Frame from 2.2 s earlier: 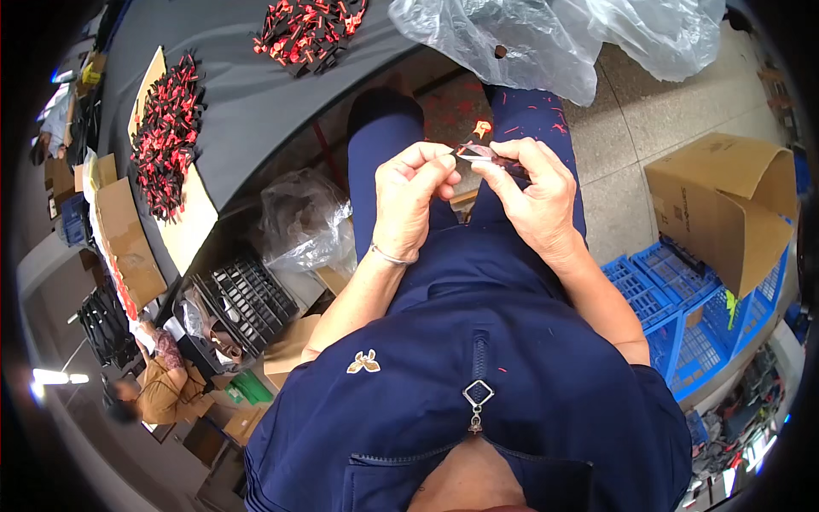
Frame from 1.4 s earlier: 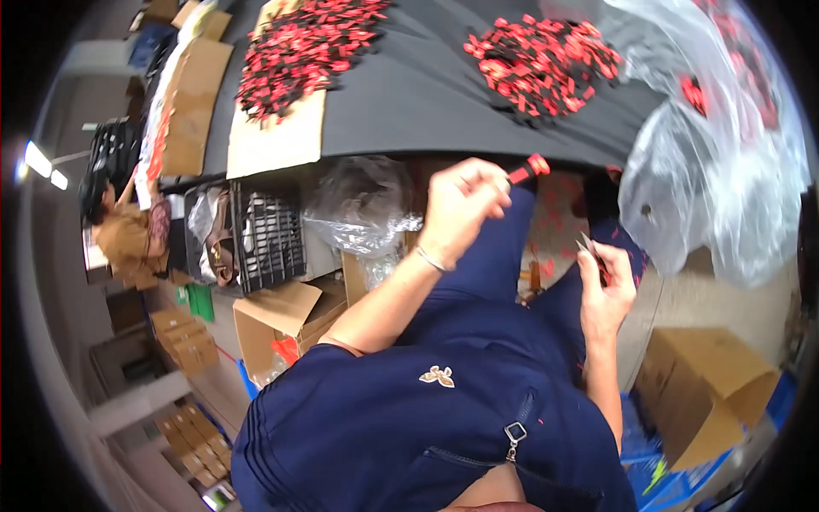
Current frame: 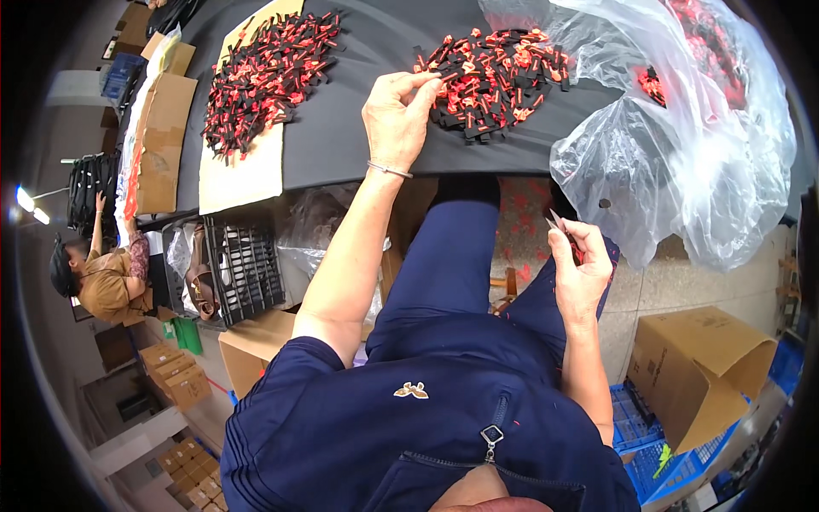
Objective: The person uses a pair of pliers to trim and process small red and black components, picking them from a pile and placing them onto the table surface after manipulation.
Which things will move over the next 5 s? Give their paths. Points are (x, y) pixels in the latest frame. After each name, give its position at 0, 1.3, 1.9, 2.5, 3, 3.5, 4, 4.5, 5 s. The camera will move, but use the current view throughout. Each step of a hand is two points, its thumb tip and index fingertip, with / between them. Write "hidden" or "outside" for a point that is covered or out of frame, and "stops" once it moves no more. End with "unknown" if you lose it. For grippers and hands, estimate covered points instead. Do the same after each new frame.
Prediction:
metal thread snips: (568, 238) (570, 197) (496, 81) (446, 70) (469, 64) (539, 230) (573, 241) (578, 233) (570, 237)
red and black zipper pull: (449, 78) (429, 74) (419, 90) (394, 114) (436, 150) (522, 194) (542, 223) (548, 239) (543, 238)
left hand: (436, 83)/(431, 74) (413, 85)/(415, 84) (401, 98)/(407, 99) (377, 128)/(381, 125) (413, 168)/(423, 162) (495, 210)/(506, 204) (524, 230)/(531, 229) (527, 255)/(530, 239) (522, 240)/(526, 244)
right hand: (554, 233)/(563, 225) (550, 194)/(562, 188) (468, 91)/(474, 89) (436, 87)/(449, 80) (444, 68)/(461, 49) (525, 232)/(547, 216) (558, 235)/(568, 231) (554, 229)/(562, 213) (552, 245)/(582, 210)

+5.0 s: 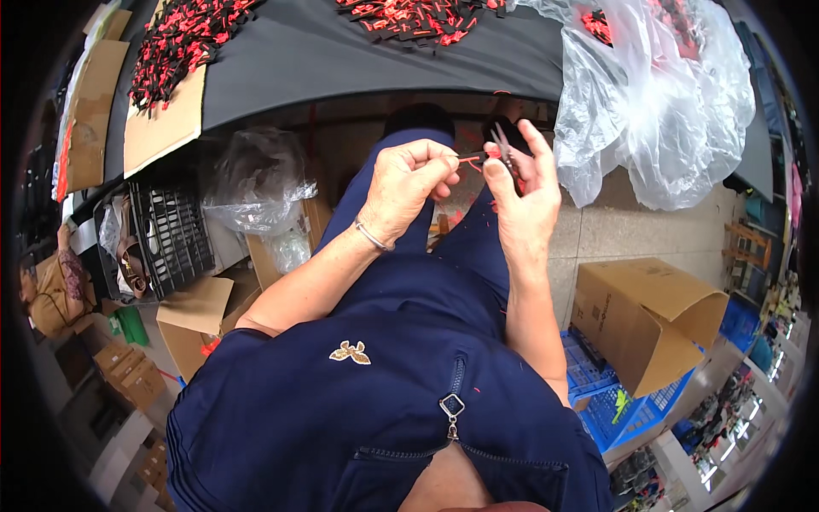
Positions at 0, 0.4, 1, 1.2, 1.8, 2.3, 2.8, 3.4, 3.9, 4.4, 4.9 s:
metal thread snips: (507, 155) (502, 185) (499, 184) (490, 176) (486, 161) (489, 163) (503, 147) (518, 167) (517, 172) (529, 174) (512, 178)
red and black zipper pull: hidden hidden hidden hidden hidden hidden (397, 17) (495, 143) (497, 154) (485, 152) (495, 156)
left hand: (453, 159)/(458, 164) (457, 161)/(461, 167) (460, 165)/(461, 165) (458, 159)/(458, 160) (307, 39)/(318, 28) (363, 19)/(365, 12) (384, 23)/(389, 22) (468, 155)/(476, 145) (478, 162)/(481, 155) (466, 159)/(468, 156) (475, 158)/(479, 158)
right hand: (487, 161)/(519, 129) (485, 183)/(504, 178) (481, 179)/(496, 177) (476, 173)/(489, 171) (475, 159)/(481, 154) (477, 164)/(484, 159) (494, 151)/(502, 146) (501, 168)/(529, 157) (502, 173)/(526, 165) (517, 175)/(526, 168) (500, 179)/(520, 175)

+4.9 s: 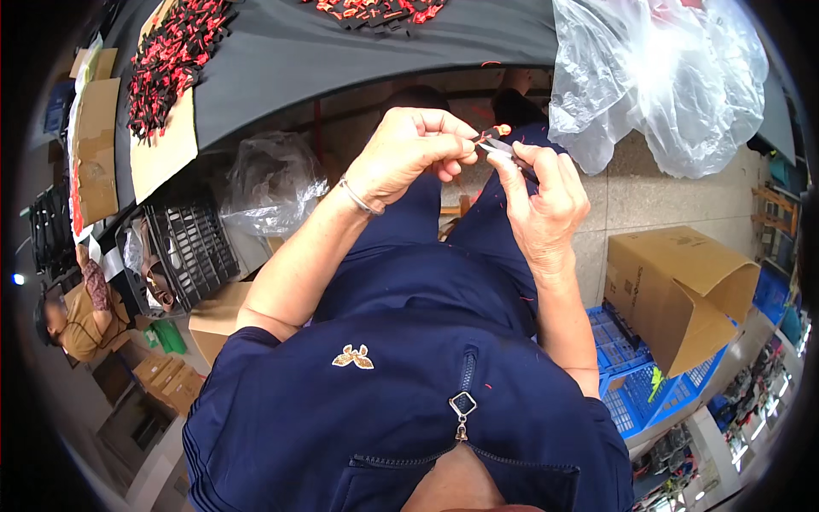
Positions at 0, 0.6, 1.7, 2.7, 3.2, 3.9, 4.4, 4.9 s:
metal thread snips: (512, 156) (536, 142) (508, 177) (516, 150) (516, 151) (505, 125) (508, 134) (503, 140)
red and black zipper pull: (489, 134) (497, 150) (493, 146) hidden hidden hidden hidden hidden
red and black zipper pull: hidden hidden hidden hidden hidden (447, 71) (479, 120) (485, 121)
left hand: (466, 139)/(472, 139) (475, 153)/(478, 155) (471, 169)/(479, 168) (344, 38)/(337, 24) (332, 15)/(333, 18) (424, 89)/(429, 87) (461, 125)/(465, 127) (469, 135)/(471, 139)
right hand: (499, 158)/(519, 152) (519, 147)/(526, 142) (505, 182)/(519, 173) (506, 153)/(515, 144) (504, 153)/(512, 146) (482, 122)/(501, 110) (495, 137)/(518, 123) (491, 146)/(501, 138)

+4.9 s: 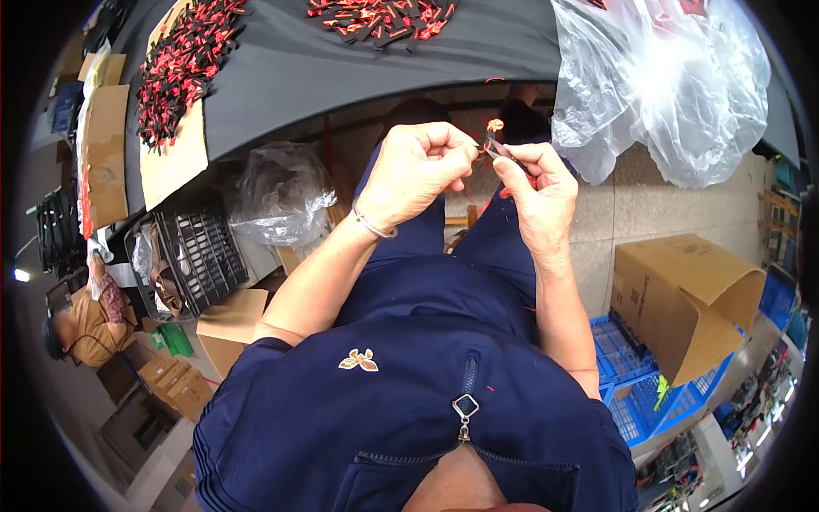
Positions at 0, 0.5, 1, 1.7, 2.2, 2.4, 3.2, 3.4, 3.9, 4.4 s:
metal thread snips: (507, 156) (512, 157) (516, 158) (514, 162) (519, 160) (514, 168) (517, 156) (523, 162) (501, 201) (502, 184)
red and black zipper pull: (489, 137) (487, 145) (486, 148) (485, 155) (482, 146) (486, 145) (493, 166) (490, 170) (484, 171) (469, 162)
left hand: (473, 151)/(475, 156) (468, 158)/(472, 158) (469, 157)/(473, 159) (473, 159)/(474, 165) (458, 154)/(463, 161) (466, 153)/(471, 158) (477, 182)/(480, 170) (475, 185)/(476, 178) (458, 192)/(465, 189) (445, 173)/(451, 174)

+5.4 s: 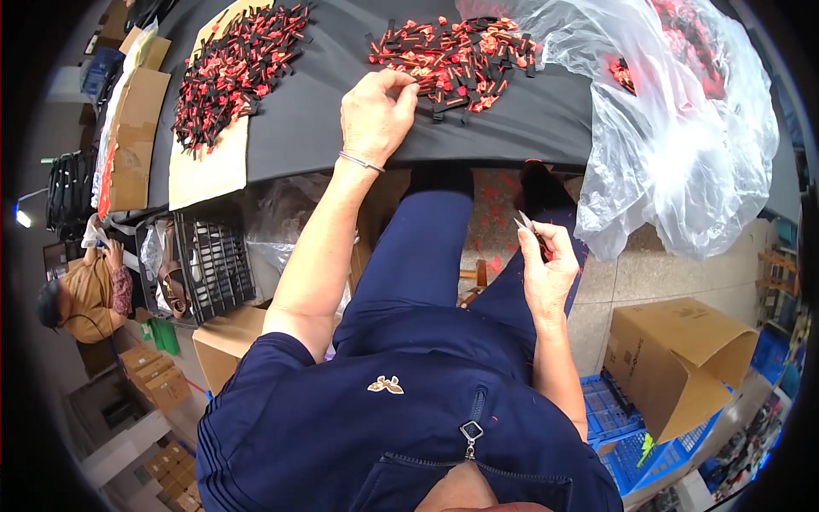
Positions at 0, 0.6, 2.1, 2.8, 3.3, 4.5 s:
metal thread snips: (535, 234) (546, 230) (545, 239) (556, 242) (538, 257) (541, 230)
red and black zipper pull: hidden (491, 145) (531, 218) (532, 243) (529, 228) hidden
left hand: (413, 88)/(408, 82) (468, 155)/(469, 160) (515, 225)/(516, 224) (515, 252)/(516, 244) (508, 240)/(511, 242) (460, 117)/(454, 105)
right hand: (524, 232)/(531, 228) (530, 229)/(544, 221) (532, 236)/(549, 237) (536, 234)/(549, 218) (528, 253)/(547, 248) (530, 228)/(537, 224)

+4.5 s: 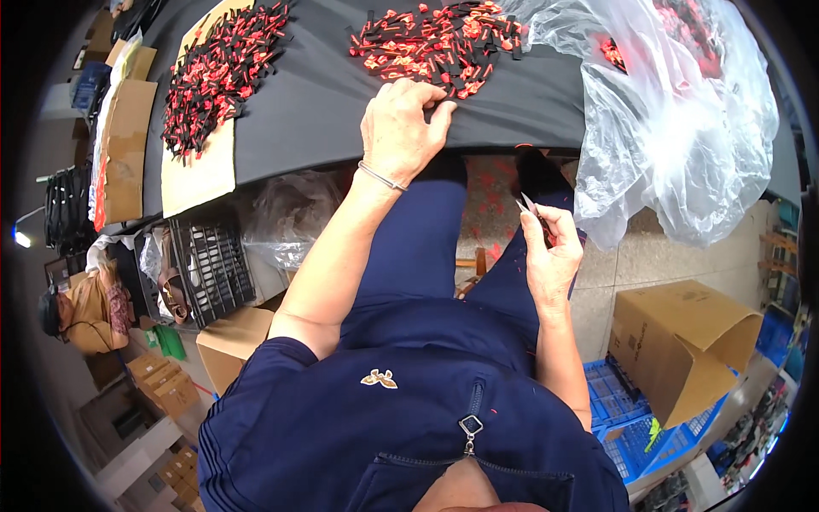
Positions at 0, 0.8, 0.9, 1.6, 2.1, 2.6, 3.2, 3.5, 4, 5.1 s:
red and black zipper pull: hidden (504, 167) (514, 182) (519, 223) (523, 220) (524, 209) (299, 48) hidden hidden hidden
red and black zipper pull: hidden hidden hidden hidden hidden hidden hidden hidden (431, 89) (524, 205)
left hand: (448, 104)/(440, 93) (478, 174)/(478, 175) (489, 191)/(488, 188) (503, 225)/(504, 218) (501, 227)/(505, 224) (503, 219)/(505, 221) (304, 101)/(317, 81) (409, 93)/(407, 73) (420, 99)/(417, 94) (503, 219)/(507, 217)
right hand: (525, 216)/(533, 212) (512, 206)/(533, 197) (511, 209)/(534, 200) (533, 208)/(540, 198) (526, 215)/(540, 194) (526, 231)/(539, 230) (531, 221)/(539, 213) unknown

